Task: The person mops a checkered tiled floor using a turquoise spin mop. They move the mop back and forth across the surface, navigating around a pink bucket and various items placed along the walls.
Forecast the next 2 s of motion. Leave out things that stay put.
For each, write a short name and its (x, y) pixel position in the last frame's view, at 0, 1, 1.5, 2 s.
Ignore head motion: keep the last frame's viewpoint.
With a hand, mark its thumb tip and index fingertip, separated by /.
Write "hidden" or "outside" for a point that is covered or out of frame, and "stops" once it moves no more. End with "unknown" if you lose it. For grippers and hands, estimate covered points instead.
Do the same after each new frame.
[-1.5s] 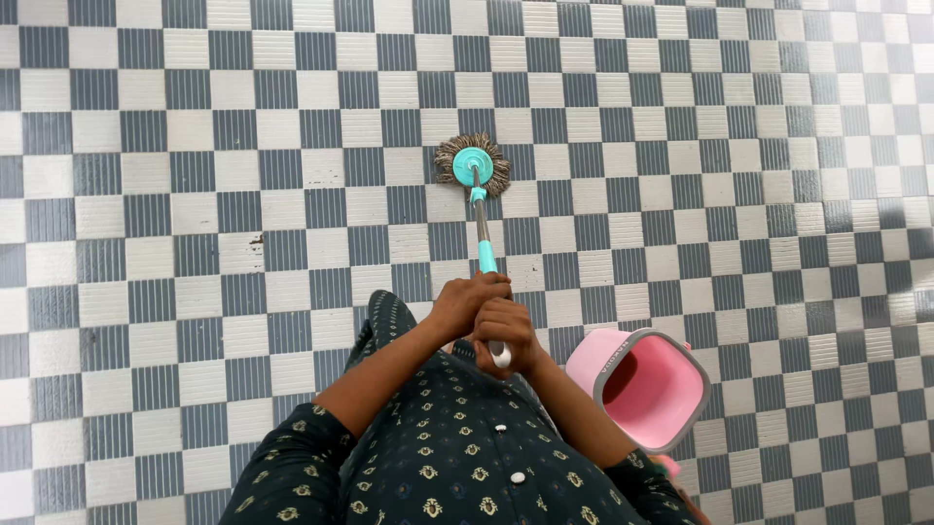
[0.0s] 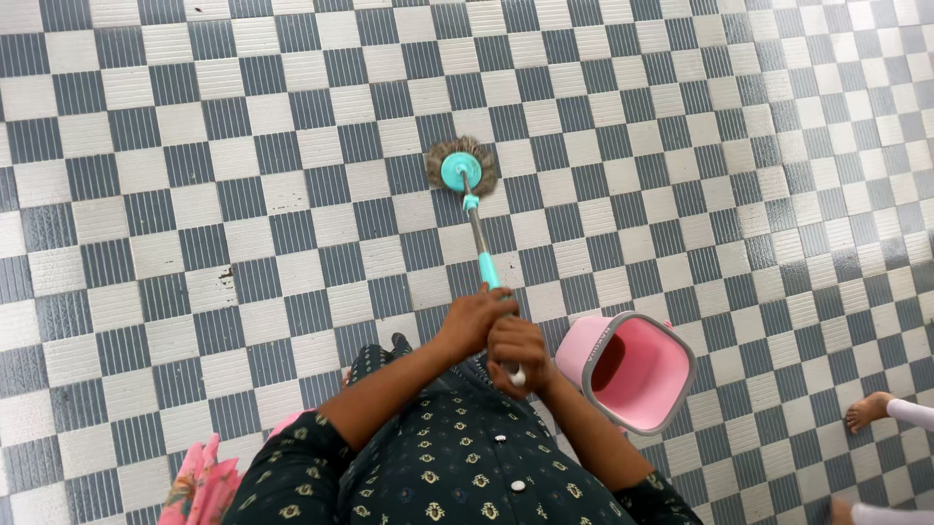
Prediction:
turquoise spin mop: (476, 222) (471, 228) (461, 225) (453, 187)
left hand: (506, 320)/(508, 313) (499, 316)/(505, 308) (482, 313)/(486, 309) (479, 262)/(482, 258)
right hand: (491, 363)/(501, 361) (488, 360)/(494, 358) (465, 362)/(473, 357) (469, 304)/(475, 299)

